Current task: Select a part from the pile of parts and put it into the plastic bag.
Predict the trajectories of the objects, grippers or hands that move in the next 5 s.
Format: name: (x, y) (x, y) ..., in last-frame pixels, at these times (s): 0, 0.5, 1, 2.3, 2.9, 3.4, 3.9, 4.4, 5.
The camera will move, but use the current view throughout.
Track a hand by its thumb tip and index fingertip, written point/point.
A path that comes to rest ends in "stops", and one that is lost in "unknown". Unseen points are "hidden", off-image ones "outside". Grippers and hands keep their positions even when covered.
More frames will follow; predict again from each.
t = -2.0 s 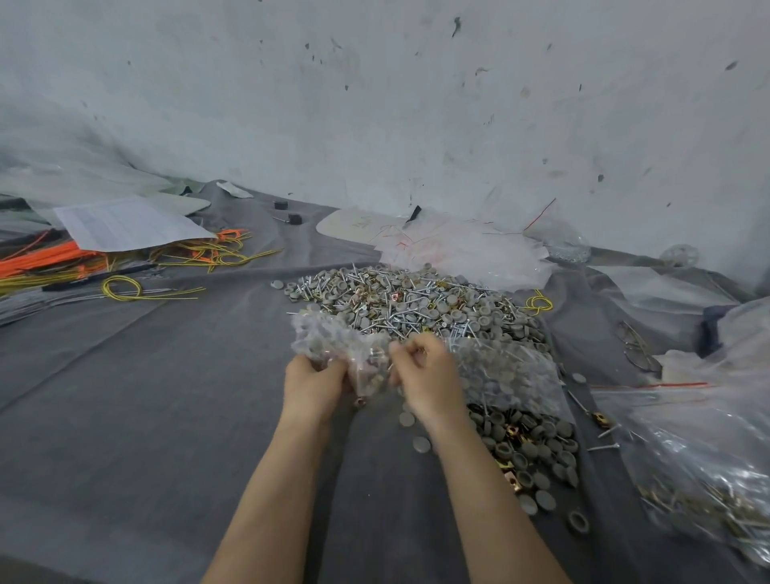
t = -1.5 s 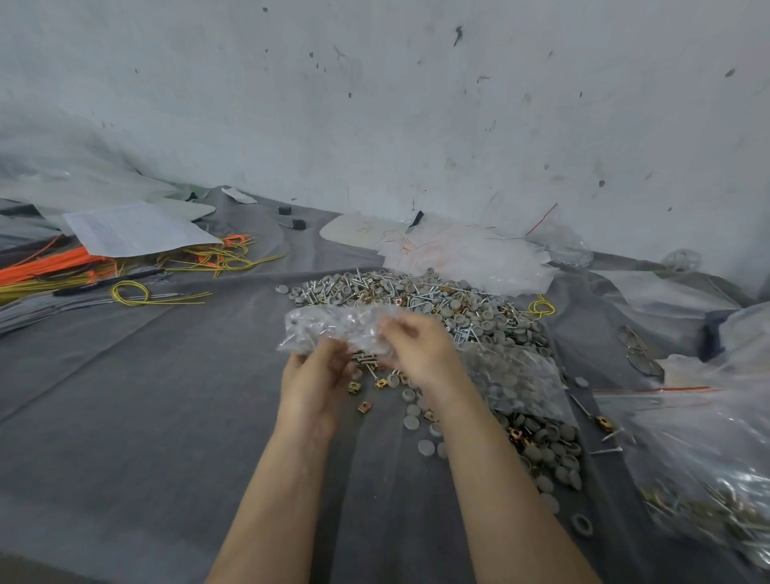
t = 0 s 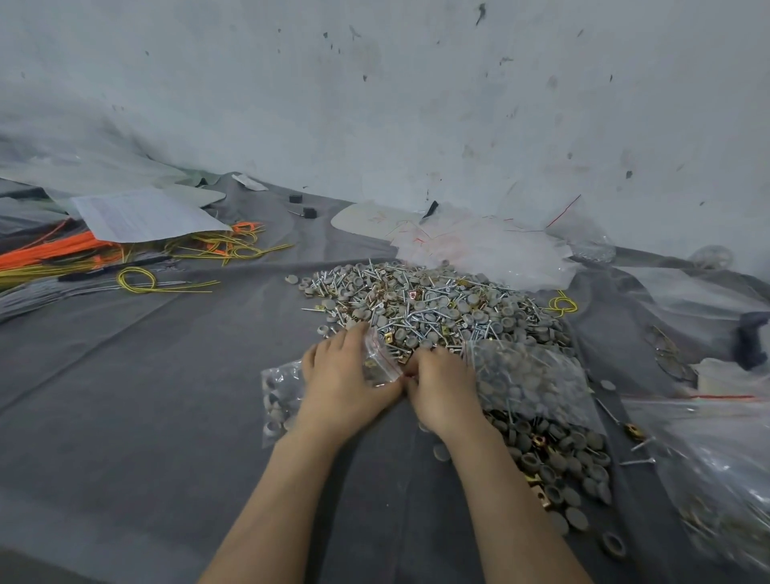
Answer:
clear zip bag filled with parts: (319, 383) (319, 385) (320, 386) (302, 375) (299, 374) (300, 376) (300, 378) (307, 390) (315, 385)
left hand: (405, 369)/(364, 311) (396, 366)/(366, 315) (394, 375)/(372, 320) (370, 336)/(331, 303) (361, 328)/(320, 299) (363, 334)/(325, 304) (366, 337)/(326, 301) (435, 339)/(402, 294) (403, 384)/(349, 311)
right hand: (403, 370)/(407, 364) (413, 361)/(416, 353) (390, 343)/(389, 339) (400, 337)/(392, 329) (372, 381)/(375, 374) (378, 386)/(374, 380) (370, 393)/(368, 385) (394, 361)/(394, 372) (409, 346)/(408, 339)

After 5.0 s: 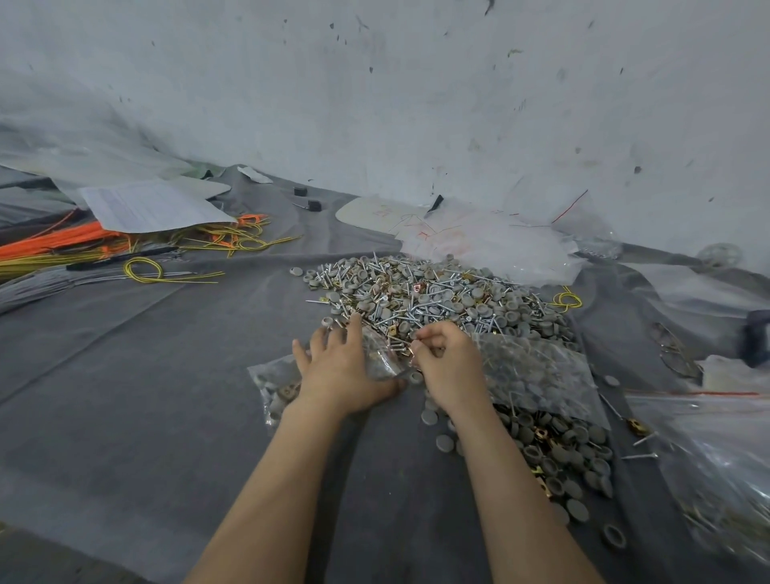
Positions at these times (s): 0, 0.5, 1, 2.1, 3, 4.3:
clear zip bag filled with parts: (319, 376) (339, 345) (359, 330) (330, 363) (316, 360) (320, 363)
silver screw: (409, 346) (424, 325) (435, 267) hidden hidden hidden
left hand: (406, 376)/(353, 303) (409, 316)/(366, 270) (412, 287)/(379, 257) (400, 347)/(376, 298) (373, 321)/(333, 290) (383, 336)/(347, 297)
right hand: (412, 339)/(412, 332) (430, 322)/(429, 315) (436, 271)/(445, 267) (418, 310)/(424, 309) (399, 362)/(396, 347) (403, 305)/(406, 300)

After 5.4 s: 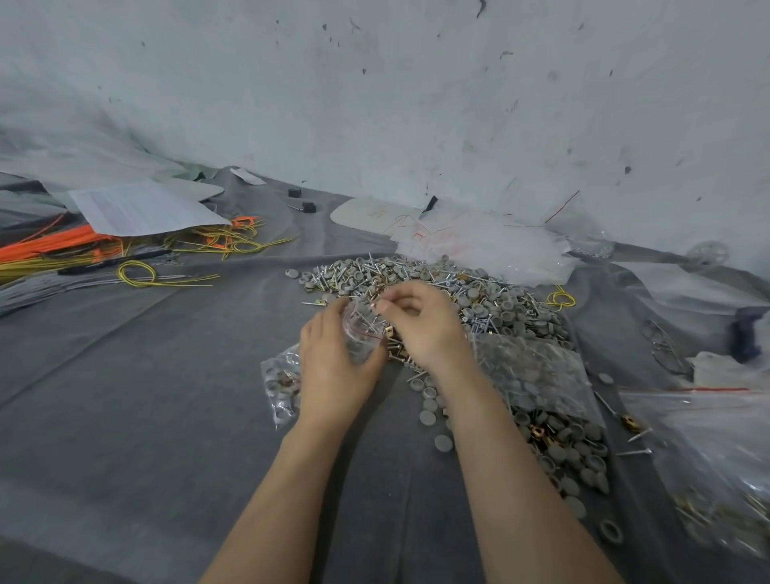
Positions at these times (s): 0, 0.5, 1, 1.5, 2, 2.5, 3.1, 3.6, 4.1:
left hand: (380, 338)/(345, 295) (368, 322)/(326, 289) (376, 328)/(338, 292) (365, 321)/(326, 290) (377, 336)/(337, 294) (376, 334)/(334, 292) (379, 337)/(341, 294) stops
right hand: (376, 303)/(375, 299) (365, 372)/(361, 367) (418, 353)/(407, 342) (408, 355)/(405, 340) (399, 302)/(395, 297) (392, 348)/(396, 348) (403, 328)/(405, 325) (408, 314)/(412, 311) (408, 324)/(406, 319)

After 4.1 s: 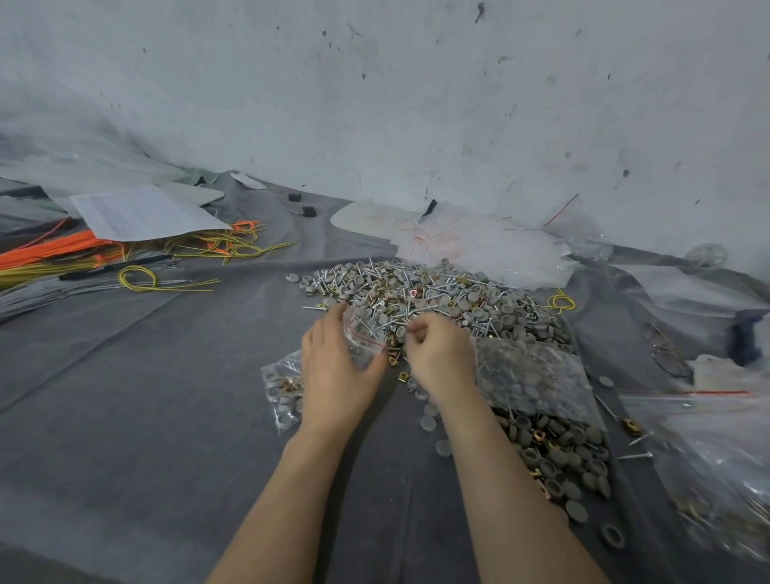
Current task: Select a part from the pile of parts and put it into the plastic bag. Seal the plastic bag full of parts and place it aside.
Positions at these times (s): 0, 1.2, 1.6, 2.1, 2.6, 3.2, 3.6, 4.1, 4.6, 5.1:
clear zip bag filled with parts: (318, 370) (320, 371) (320, 370) (318, 371) (318, 370) (318, 371) (319, 370) (323, 364) (452, 324) (531, 367)
left hand: (381, 344)/(343, 298) (381, 348)/(345, 301) (381, 348)/(345, 301) (380, 344)/(340, 299) (382, 348)/(345, 300) (383, 340)/(341, 297) (378, 344)/(341, 298) (375, 338)/(335, 286) (419, 260)/(425, 270) (575, 296)/(563, 310)
right hand: (409, 328)/(407, 323) (404, 363)/(406, 352) (410, 327)/(415, 324) (408, 347)/(403, 344) (420, 315)/(419, 309) (381, 353)/(374, 345) (410, 329)/(409, 327) (342, 328)/(343, 340) (485, 249)/(485, 251) (567, 297)/(562, 299)

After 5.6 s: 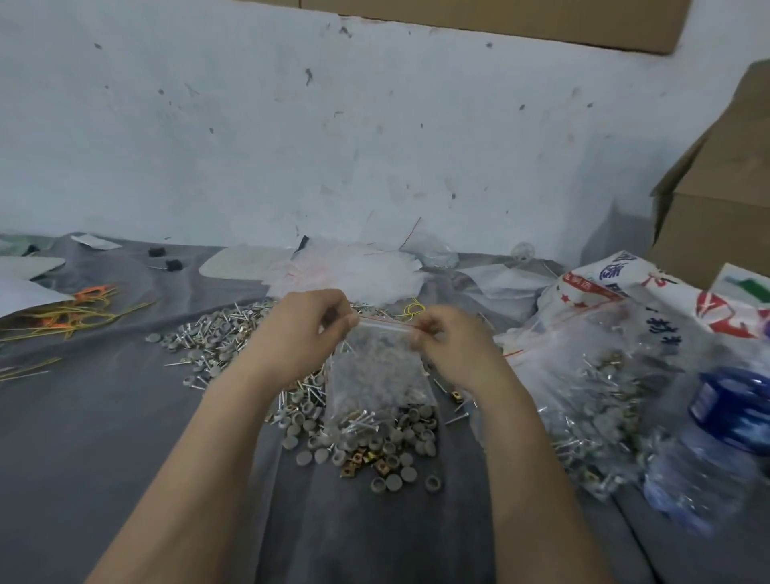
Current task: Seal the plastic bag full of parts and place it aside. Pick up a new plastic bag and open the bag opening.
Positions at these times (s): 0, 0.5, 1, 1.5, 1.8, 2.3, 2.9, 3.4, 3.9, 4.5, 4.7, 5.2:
clear zip bag filled with parts: (375, 380) (519, 303) (550, 364) (562, 371) stops
empty clear zip bag: (371, 379) (371, 379) (371, 379) (378, 376) (372, 376) (359, 352) (294, 353) (264, 374) (248, 355) (261, 333) (264, 339) (218, 366)
left hand: (359, 315)/(350, 330) (538, 234)/(532, 249) (527, 317)/(522, 310) (313, 353)/(320, 348) (282, 370)/(289, 367) (292, 364)/(299, 366) (290, 365)/(294, 378) (290, 371)/(285, 390) (283, 372)/(284, 383) (298, 332)/(322, 328) (313, 348)/(309, 331) (262, 382)/(175, 317)
right hand: (403, 331)/(403, 332) (530, 294)/(550, 272) (556, 324)/(568, 318) (325, 384)/(355, 365) (347, 357)/(346, 379) (331, 357)/(331, 363) (294, 375)/(288, 361) (303, 372)/(303, 393) (277, 367)/(278, 363) (354, 313)/(279, 322) (340, 305)/(278, 318) (288, 319)/(253, 347)

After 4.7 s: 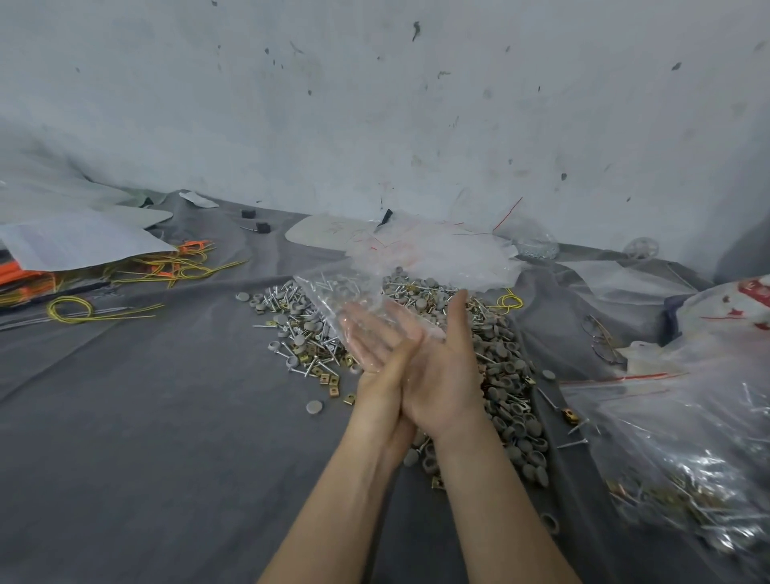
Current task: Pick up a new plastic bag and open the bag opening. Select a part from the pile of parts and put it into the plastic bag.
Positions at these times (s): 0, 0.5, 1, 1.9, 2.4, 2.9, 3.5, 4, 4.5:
empty clear zip bag: (363, 317) (314, 339) (276, 406) (276, 417) (265, 412) (276, 415) stops
left hand: (418, 335)/(407, 313) (354, 364)/(272, 279) (368, 393)/(335, 315) (353, 382)/(325, 325) (343, 373)/(303, 320) (357, 383)/(317, 319) (358, 381)/(318, 319) (359, 385)/(321, 320) (355, 379)/(316, 318)
right hand: (454, 287)/(374, 294) (392, 297)/(346, 323) (402, 328)/(400, 340) (338, 344)/(331, 370) (391, 336)/(387, 328) (407, 348)/(408, 347) (408, 365)/(418, 355) (377, 345)/(378, 338) (382, 390)/(383, 387)

